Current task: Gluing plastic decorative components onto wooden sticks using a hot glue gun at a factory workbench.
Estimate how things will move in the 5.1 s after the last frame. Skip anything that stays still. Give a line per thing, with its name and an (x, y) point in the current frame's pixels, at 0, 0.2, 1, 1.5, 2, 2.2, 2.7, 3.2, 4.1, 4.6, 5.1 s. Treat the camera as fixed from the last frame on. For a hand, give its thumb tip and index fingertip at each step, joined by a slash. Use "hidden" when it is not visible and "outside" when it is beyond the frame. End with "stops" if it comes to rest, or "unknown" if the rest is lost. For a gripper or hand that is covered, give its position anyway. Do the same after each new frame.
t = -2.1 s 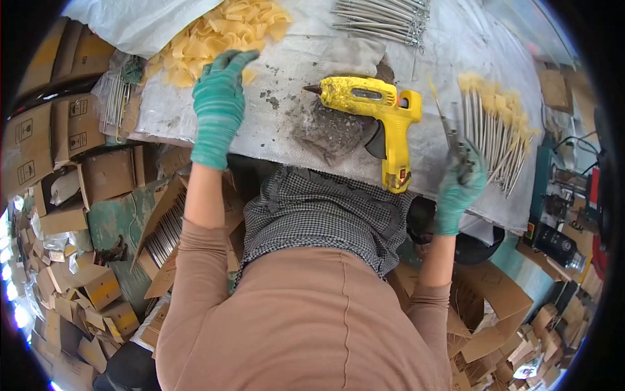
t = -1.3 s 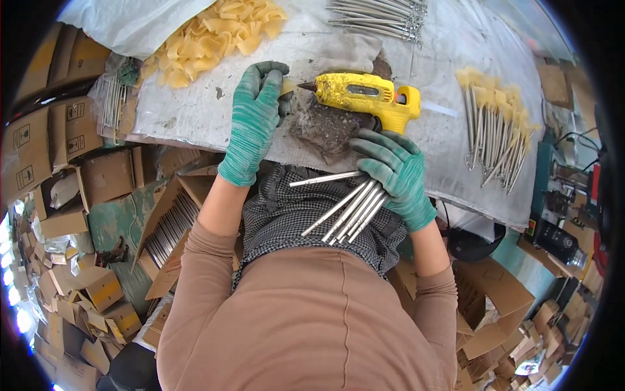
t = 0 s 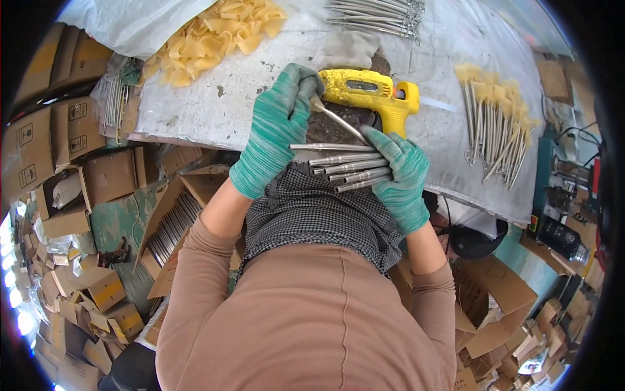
bunch of silver sticks: (356, 168) (409, 158) (358, 204) (354, 200) (354, 162) (354, 165) (385, 164) (466, 156) (444, 152) (352, 196) (348, 191)
yellow plastic petal: (315, 102) (372, 70) (463, 102) (463, 102) (463, 102) (463, 102) (463, 102) (463, 102) hidden hidden hidden
yellow plastic petal: hidden hidden (284, 87) (288, 84) (292, 89) (292, 88) (333, 81) hidden hidden hidden hidden
silver stick: (344, 124) (391, 109) (442, 128) (442, 128) (442, 128) (442, 128) (442, 128) (442, 128) hidden hidden hidden
silver stick: hidden hidden (319, 173) (315, 167) (341, 109) (340, 112) (369, 118) hidden hidden hidden hidden
left hand: (312, 82)/(315, 83) (300, 64)/(310, 53) (277, 81)/(286, 78) (279, 73)/(287, 71) (282, 76)/(288, 72) (282, 76)/(288, 71) (322, 82)/(325, 68) (278, 35)/(282, 14) (261, 57)/(259, 43) (276, 74)/(286, 71) (279, 70)/(290, 68)
right hand: (366, 164)/(364, 127) (395, 158)/(396, 127) (354, 177)/(363, 158) (354, 177)/(359, 159) (375, 160)/(377, 125) (377, 162)/(379, 129) (393, 162)/(396, 135) (447, 148)/(450, 132) (427, 144)/(432, 130) (361, 171)/(361, 156) (358, 178)/(355, 151)

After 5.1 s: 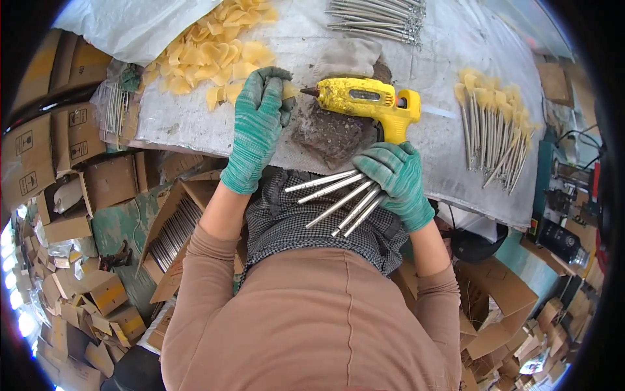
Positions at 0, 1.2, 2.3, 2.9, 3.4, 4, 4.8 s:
bunch of silver sticks: (349, 198) (465, 145) (357, 206) (355, 163) (361, 165) (373, 203) (352, 197)
yellow plastic petal: (289, 91) (445, 80) (451, 79) (451, 79) (451, 79) hidden hidden
yellow plastic petal: hidden hidden (288, 91) (301, 100) (323, 115) hidden hidden
left hand: (279, 79)/(290, 76) (231, 68)/(223, 65) (274, 82)/(278, 79) (285, 90)/(287, 81) (312, 97)/(312, 77) (278, 92)/(282, 88) (285, 91)/(287, 88)
right hand: (359, 185)/(356, 159) (456, 141)/(465, 126) (356, 182)/(360, 165) (377, 163)/(373, 133) (370, 174)/(371, 147) (370, 170)/(372, 155) (358, 169)/(359, 148)

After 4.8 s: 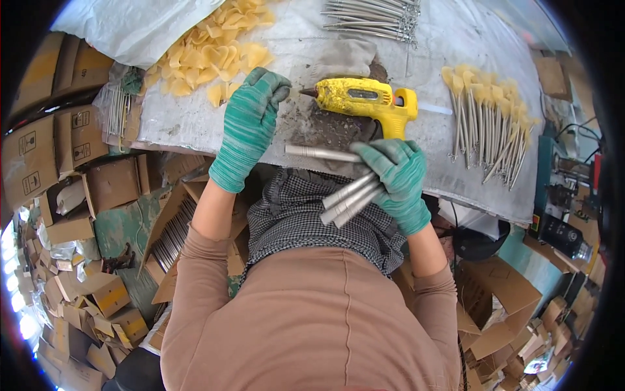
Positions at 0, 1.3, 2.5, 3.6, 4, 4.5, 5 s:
bunch of silver sticks: (352, 194) (443, 145) (362, 207) (460, 142) (362, 194) (359, 191) (350, 170)
left hand: (285, 90)/(287, 86) (231, 84)/(220, 80) (278, 73)/(287, 74) (260, 92)/(248, 86) (278, 85)/(282, 89) (285, 84)/(288, 85) (293, 92)/(294, 92)
right hand: (358, 166)/(358, 145) (437, 146)/(441, 130) (354, 169)/(361, 152) (453, 143)/(463, 125) (357, 180)/(366, 163) (356, 176)/(364, 160) (363, 145)/(369, 125)

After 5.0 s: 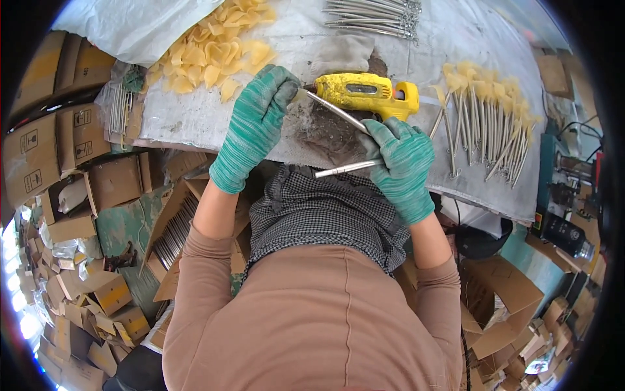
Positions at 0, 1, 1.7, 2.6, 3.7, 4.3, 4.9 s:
bunch of silver sticks: (352, 166) (417, 153) (346, 170) (342, 121) hidden hidden hidden
bunch of silver sticks: hidden hidden hidden hidden hidden (375, 31) (456, 37)
yellow plastic petal: (296, 92) (448, 100) (448, 100) (448, 100) hidden hidden hidden
yellow plastic petal: hidden (269, 91) (287, 88) (306, 98) hidden hidden hidden
left hand: (294, 88)/(294, 88) (256, 79)/(253, 72) (277, 77)/(279, 78) (296, 83)/(301, 79) (253, 89)/(242, 70) (236, 91)/(231, 80) (242, 62)/(231, 66)
right hand: (364, 141)/(370, 121) (416, 143)/(419, 129) (360, 178)/(368, 161) (362, 143)/(364, 134) (428, 66)/(420, 33) (387, 43)/(385, 28) (434, 38)/(437, 30)

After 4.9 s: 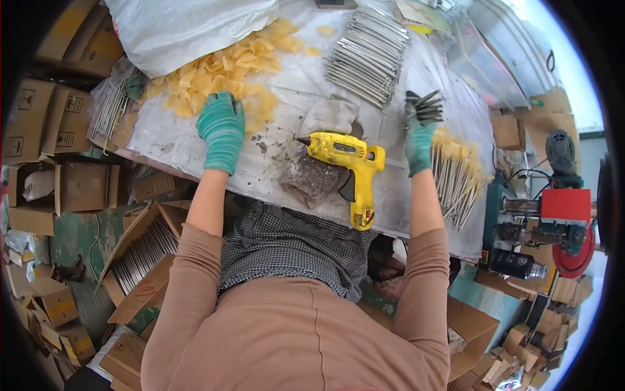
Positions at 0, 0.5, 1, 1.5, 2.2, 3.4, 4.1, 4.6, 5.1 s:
bunch of silver sticks: (423, 106) (409, 170) (340, 249) (328, 247) (331, 211) (427, 192) (331, 241) (328, 245) (329, 208)
yellow plastic petal: hidden hidden (275, 134) (282, 139) (285, 140) (419, 141) stops
yellow plastic petal: hidden hidden hidden hidden hidden hidden (277, 139) (286, 140) (294, 147)
silver stick: hidden hidden (320, 209) (312, 206) (332, 164) (421, 170) stops
left hand: (239, 101)/(228, 102) (241, 105)/(226, 105) (263, 125)/(267, 121) (272, 129)/(278, 128) (274, 128)/(280, 125) (249, 102)/(249, 85) (273, 139)/(271, 135) (279, 140)/(279, 132) (284, 147)/(284, 138)
right hand: (404, 106)/(408, 99) (400, 165)/(406, 152) (337, 218)/(346, 206) (327, 223)/(337, 209) (342, 210)/(346, 179) (416, 197)/(426, 186) (334, 221)/(339, 207) (333, 225)/(334, 209) (339, 204)/(344, 171)

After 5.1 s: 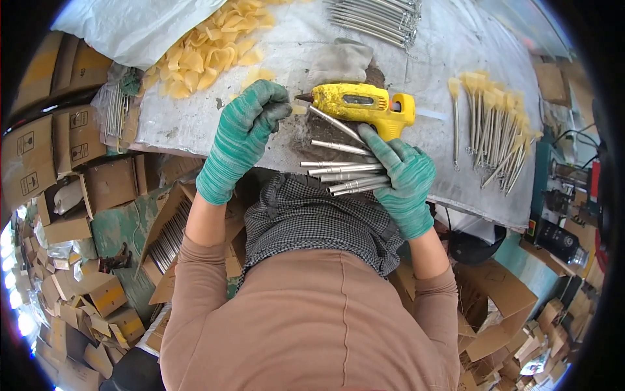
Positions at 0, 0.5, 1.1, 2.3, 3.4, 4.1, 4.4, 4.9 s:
bunch of silver sticks: (350, 174) (356, 183) (465, 160) (355, 217) (343, 186) (364, 211) (357, 215) (352, 209)
yellow plastic petal: (297, 108) (310, 127) (436, 87) hidden hidden hidden hidden hidden
yellow plastic petal: hidden hidden (263, 76) (285, 98) (316, 126) hidden hidden hidden
left hand: (285, 110)/(285, 99) (305, 128)/(305, 114) (259, 75)/(262, 57) (279, 82)/(287, 79) (316, 106)/(319, 94) (269, 86)/(264, 81) (271, 86)/(268, 80) (274, 83)/(276, 79)
right hand: (361, 168)/(362, 129) (360, 182)/(363, 138) (456, 151)/(460, 134) (353, 191)/(361, 175) (367, 175)/(366, 148) (368, 177)/(371, 158) (353, 186)/(354, 170) (352, 178)/(355, 155)

